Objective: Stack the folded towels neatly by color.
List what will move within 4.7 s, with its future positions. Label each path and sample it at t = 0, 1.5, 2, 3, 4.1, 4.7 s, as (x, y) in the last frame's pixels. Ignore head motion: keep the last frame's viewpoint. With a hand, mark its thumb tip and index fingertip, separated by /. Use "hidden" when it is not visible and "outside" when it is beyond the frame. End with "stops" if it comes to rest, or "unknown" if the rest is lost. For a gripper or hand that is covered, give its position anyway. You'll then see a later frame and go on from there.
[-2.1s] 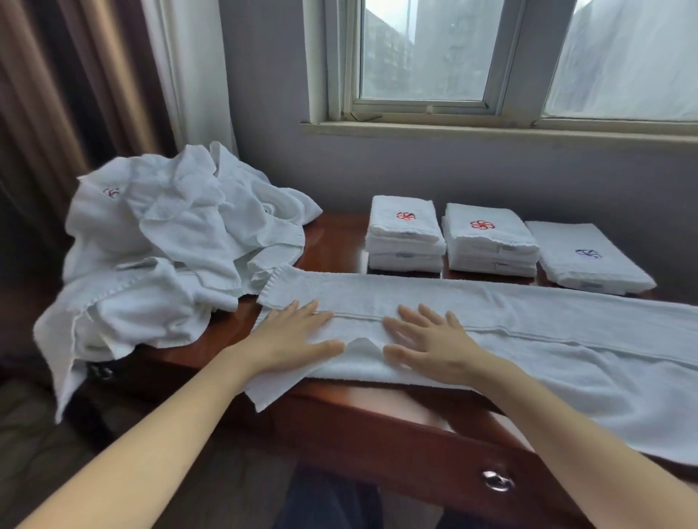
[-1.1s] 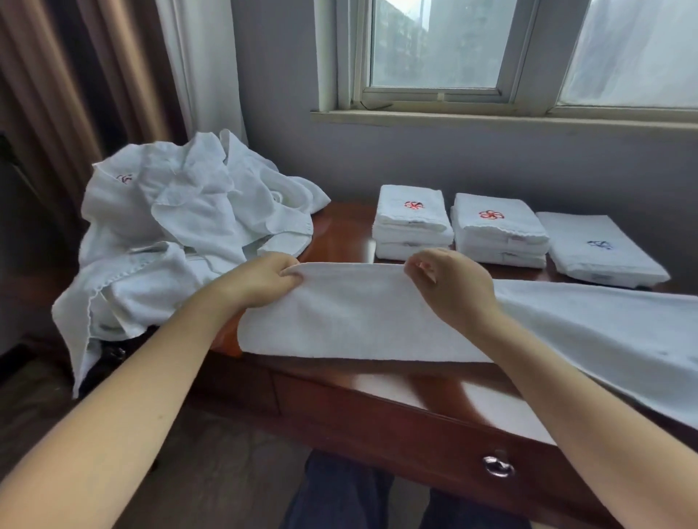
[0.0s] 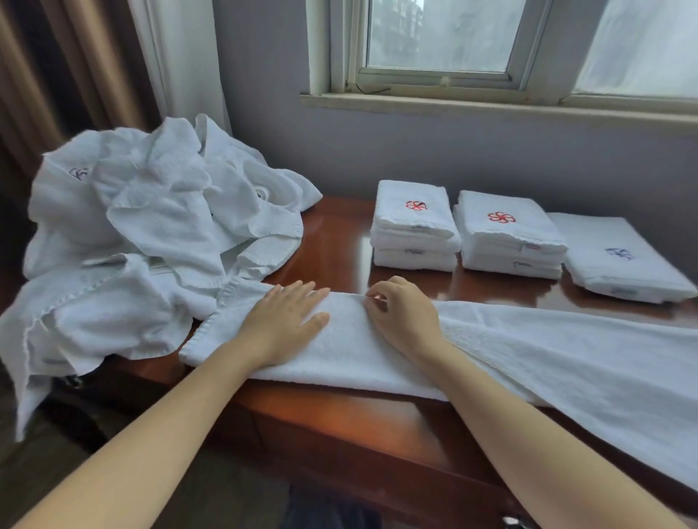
white towel with blue flower logo: (458, 349) (437, 347) (457, 338) (456, 340) (458, 355) (429, 356)
left hand: (324, 311)/(328, 284) (666, 332)/(658, 330) (611, 316)/(633, 300) outside/(662, 330) (666, 302)/(674, 315) (506, 322)/(507, 320)
right hand: (372, 296)/(365, 299) outside outside outside outside (560, 320)/(562, 289)

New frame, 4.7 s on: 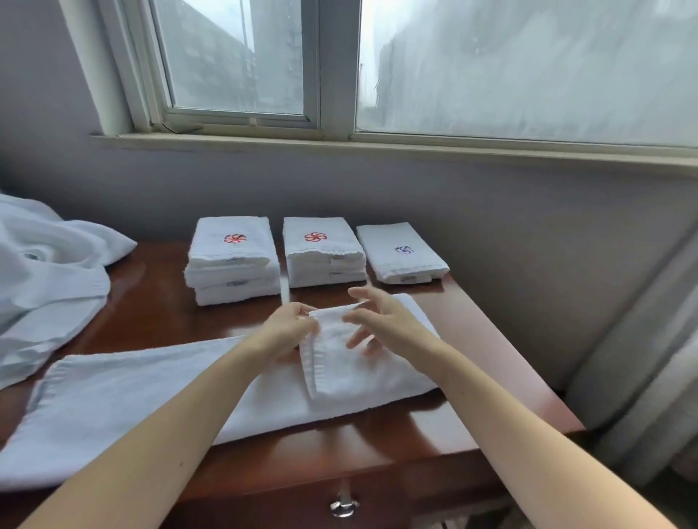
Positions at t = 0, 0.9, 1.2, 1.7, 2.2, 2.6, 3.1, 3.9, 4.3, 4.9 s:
white towel with blue flower logo: (251, 382) (244, 377) (278, 353) (267, 348) (305, 344) (296, 347) (295, 341) (389, 324) (400, 333) (395, 333)
left hand: (316, 329)/(319, 326) (362, 338)/(353, 308) (383, 323)/(375, 296) (344, 328)/(336, 302) (174, 342)/(169, 317) (154, 343)/(125, 337) (167, 309)/(164, 296) (365, 249)/(383, 252) (403, 301)/(395, 283) (429, 340)/(395, 290)
right hand: (345, 315)/(348, 289) (378, 325)/(377, 302) (397, 312)/(396, 291) (372, 312)/(372, 290) (203, 351)/(208, 321) (193, 359)/(200, 325) (197, 333)/(200, 307) (426, 293)/(412, 281) (447, 307)/(438, 291) (419, 296)/(410, 285)

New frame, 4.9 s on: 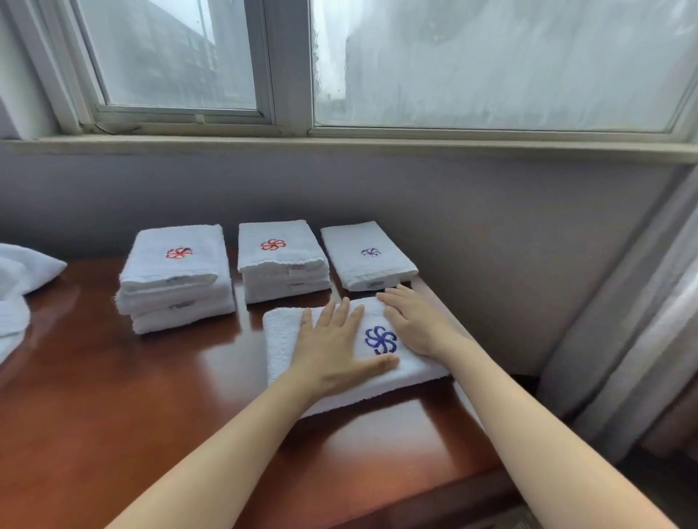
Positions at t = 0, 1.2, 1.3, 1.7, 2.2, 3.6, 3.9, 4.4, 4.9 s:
white towel with blue flower logo: (360, 351) (340, 359) (340, 357) (332, 349) (349, 288) (359, 248) (370, 232) stops
left hand: (396, 358)/(360, 300) (281, 393)/(253, 347) (282, 397)/(259, 352) (267, 424)/(267, 359) (293, 354)/(288, 274) (362, 247)/(356, 242) (308, 270)/(301, 248) outside outside
right hand: (386, 305)/(377, 293) (360, 376)/(369, 330) (363, 386)/(353, 343) (376, 410)/(355, 350) (403, 351)/(381, 279) (403, 241)/(396, 227) (334, 256)/(324, 236) (52, 346)/(17, 323) outside

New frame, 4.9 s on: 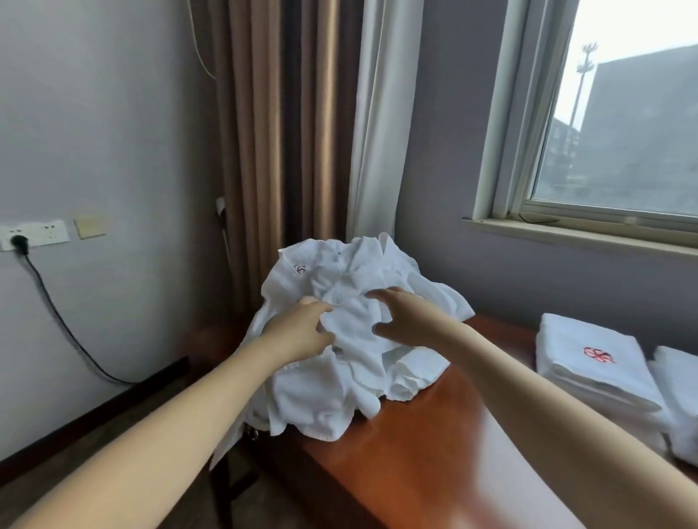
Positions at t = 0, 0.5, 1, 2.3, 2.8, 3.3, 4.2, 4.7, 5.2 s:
white towel with blue flower logo: (354, 316) (353, 320) (444, 327) outside outside outside outside outside outside
left hand: (337, 333)/(335, 303) (324, 301)/(311, 262) (406, 298)/(431, 267) outside outside outside outside outside outside
right hand: (376, 324)/(366, 289) (330, 303)/(346, 290) (455, 283)/(456, 281) outside outside outside outside outside outside

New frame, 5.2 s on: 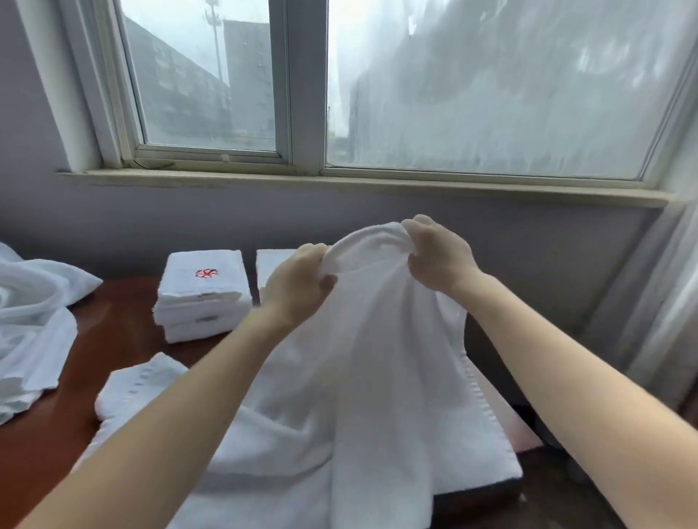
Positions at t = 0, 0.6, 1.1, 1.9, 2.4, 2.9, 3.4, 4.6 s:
white towel with blue flower logo: (338, 387) (324, 432) (307, 447) (332, 434) (296, 411) (283, 417) (286, 448) (253, 447)
left hand: (331, 274)/(324, 269) (381, 355)/(371, 369) (383, 358)/(386, 346) (185, 365)/(196, 360) (206, 316)/(201, 306) (124, 283)/(126, 283) (115, 444)/(79, 448) (270, 396)/(278, 350)
right hand: (422, 254)/(406, 248) (407, 351)/(414, 360) (421, 354)/(405, 334) (232, 368)/(222, 359) (242, 257)/(234, 257) (261, 273)/(248, 274) (208, 399)/(221, 400) (332, 386)/(315, 364)

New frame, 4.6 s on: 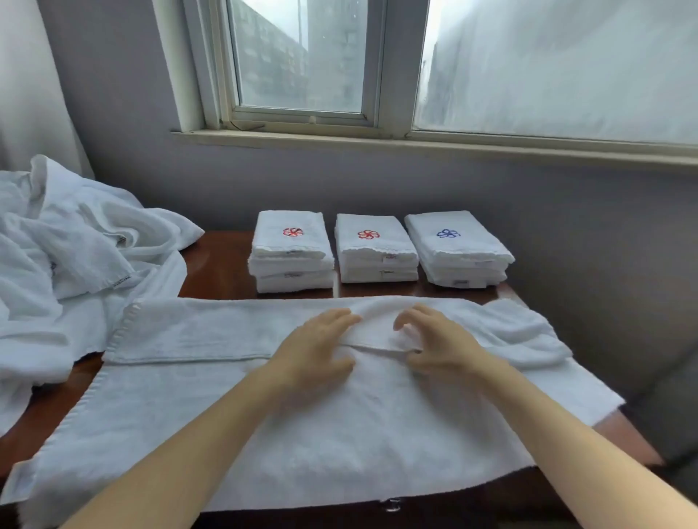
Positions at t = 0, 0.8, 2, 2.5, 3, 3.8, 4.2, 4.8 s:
white towel with blue flower logo: (333, 398) (343, 370) (386, 360) (383, 367) (372, 372) (343, 392) (333, 367) (357, 332)
left hand: (351, 354)/(360, 312) (476, 318)/(474, 306) (494, 318)/(474, 275) (493, 316)/(476, 283) (501, 343)/(492, 314) (495, 503)/(514, 408) (477, 390)/(476, 409) (462, 293)/(451, 298)
right hand: (412, 355)/(395, 331) (524, 311)/(514, 301) (563, 246)/(581, 270) (560, 266)/(555, 276) (536, 316)/(525, 299) (523, 426)/(518, 379) (610, 429)/(591, 415) (611, 315)/(598, 303)

